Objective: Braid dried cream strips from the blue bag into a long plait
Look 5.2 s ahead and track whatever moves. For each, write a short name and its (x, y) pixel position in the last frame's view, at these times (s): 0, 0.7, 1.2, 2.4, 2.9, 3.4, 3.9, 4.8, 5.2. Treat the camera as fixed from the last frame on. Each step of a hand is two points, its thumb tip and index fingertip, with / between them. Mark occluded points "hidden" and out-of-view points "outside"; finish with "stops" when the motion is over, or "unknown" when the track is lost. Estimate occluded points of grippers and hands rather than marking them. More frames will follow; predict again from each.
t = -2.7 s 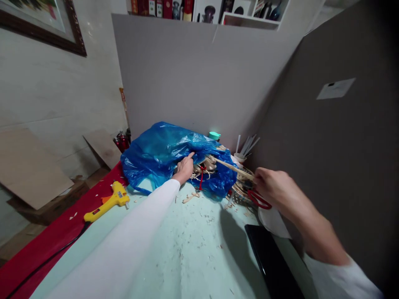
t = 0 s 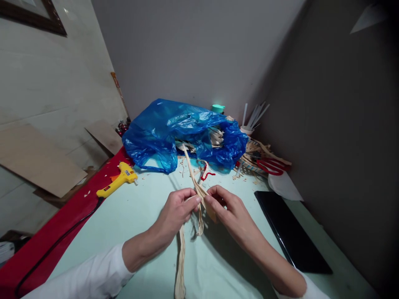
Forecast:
cream husk plait with red tie: (188, 203) (189, 207) (188, 206) (191, 205) (190, 205) (189, 205) (191, 204) (196, 201) (195, 204)
wide dried cream husk: (198, 189) (202, 197) (202, 198) (203, 201) (202, 200) (202, 202) (203, 202) (217, 209) (240, 195)
narrow dried cream strip: hidden hidden hidden hidden hidden hidden hidden (202, 225) (203, 216)
left hand: (203, 195)/(198, 207) (201, 200)/(200, 208) (205, 201)/(203, 208) (205, 207)/(213, 204) (205, 208)/(204, 212) (205, 207)/(201, 213) (205, 209)/(205, 212) (204, 213)/(203, 212) (205, 214)/(199, 216)
right hand: (207, 195)/(210, 205) (204, 207)/(208, 210) (208, 204)/(212, 208) (205, 208)/(206, 208) (205, 207)/(207, 210) (204, 209)/(206, 209) (206, 210)/(208, 211) (231, 222)/(231, 226) unknown

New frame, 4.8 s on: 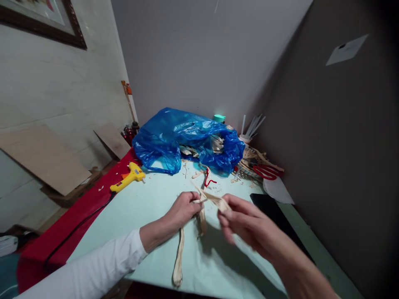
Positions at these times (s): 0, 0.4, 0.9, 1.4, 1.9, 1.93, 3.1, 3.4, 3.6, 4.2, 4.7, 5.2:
cream husk plait with red tie: (197, 200) (195, 203) (197, 202) (205, 199) (207, 198) (207, 198) (208, 202) stops
wide dried cream husk: (216, 201) (235, 192) (255, 182) stops
narrow dried cream strip: (202, 218) (203, 210) (211, 219) (228, 235) (232, 243) (227, 199) (225, 205) (267, 248) (270, 254) (269, 255) (270, 263) hidden
left hand: (204, 207)/(204, 207) (205, 208)/(200, 210) (208, 201)/(204, 207) (209, 201)/(207, 211) (210, 204)/(214, 208) (211, 204)/(214, 208) (211, 203)/(209, 207) (211, 202)/(209, 207) (210, 201)/(209, 207) (210, 202)/(211, 208) (210, 202)/(211, 208) (209, 202)/(213, 205)

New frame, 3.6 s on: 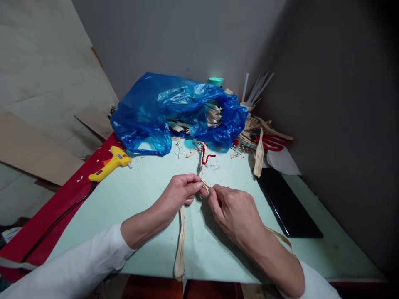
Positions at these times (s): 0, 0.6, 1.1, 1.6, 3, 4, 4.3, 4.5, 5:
narrow dried cream strip: (277, 235) (276, 235) (278, 246) hidden (192, 232) (195, 234) (192, 238) (193, 239) (202, 239)
right hand: (212, 191)/(214, 205) (209, 196)/(211, 202) (213, 192)/(212, 196) (211, 194)/(214, 197) (193, 178)/(200, 192) (208, 183)/(205, 191) (207, 188)/(203, 178) (208, 190)/(203, 180) (201, 191)/(200, 193)

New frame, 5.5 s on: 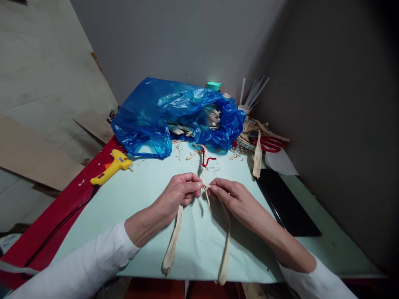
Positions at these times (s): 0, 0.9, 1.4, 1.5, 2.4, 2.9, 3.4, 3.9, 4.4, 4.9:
narrow dried cream strip: (228, 237) (202, 238) (187, 238) (185, 238) (190, 238) (178, 239) (177, 246) (177, 243) hidden hidden
left hand: (204, 185)/(202, 187) (207, 186)/(204, 189) (208, 184)/(205, 185) (207, 184)/(205, 185) (210, 185)/(203, 183) (209, 185)/(200, 182) (207, 186)/(201, 186) (204, 188)/(203, 193) (206, 200)/(205, 210) (206, 186)/(207, 190)
right hand: (212, 185)/(213, 199) (213, 198)/(206, 204) (211, 181)/(210, 190) (210, 182)/(210, 187) (207, 183)/(209, 190) (206, 185)/(209, 191) (202, 191)/(204, 196) (205, 193)/(211, 195) (207, 188)/(211, 191) (207, 189)/(215, 193)

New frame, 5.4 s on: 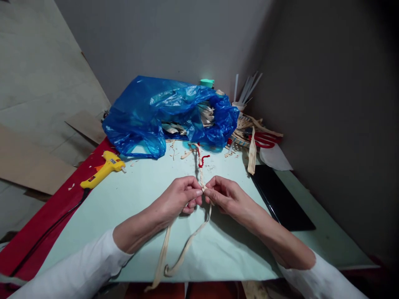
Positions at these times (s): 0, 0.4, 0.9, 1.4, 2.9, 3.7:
wide dried cream husk: (252, 154) (252, 154) (252, 154) (251, 131) (208, 228) (210, 227)
right hand: (202, 189)/(207, 196) (209, 193)/(209, 199) (206, 197)/(205, 203) (250, 137)/(252, 134) (204, 195)/(205, 203) (206, 195)/(206, 200)

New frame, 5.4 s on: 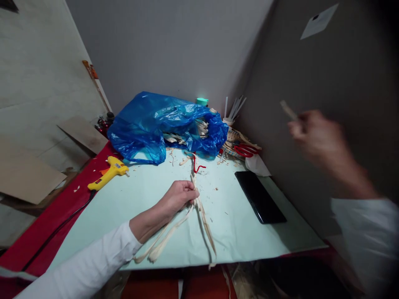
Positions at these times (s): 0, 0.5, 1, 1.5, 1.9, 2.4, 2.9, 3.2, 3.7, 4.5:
wide dried cream husk: (289, 111) (256, 160) stops
left hand: (201, 193)/(196, 195) (201, 191)/(200, 192) (201, 186)/(199, 193) (201, 188)/(200, 192) (201, 186)/(199, 191) (201, 186)/(199, 192) (202, 191)/(199, 195) (198, 189)/(194, 194) (197, 188)/(198, 188) (190, 194)/(192, 199)
right hand: (289, 122)/(283, 132) (197, 179)/(197, 184) (203, 192)/(205, 198) (207, 194)/(204, 197) (208, 198)/(201, 188) (206, 193)/(199, 197) (198, 200)/(196, 203) (194, 200)/(191, 205) (190, 208)/(187, 204) (192, 191)/(197, 209)

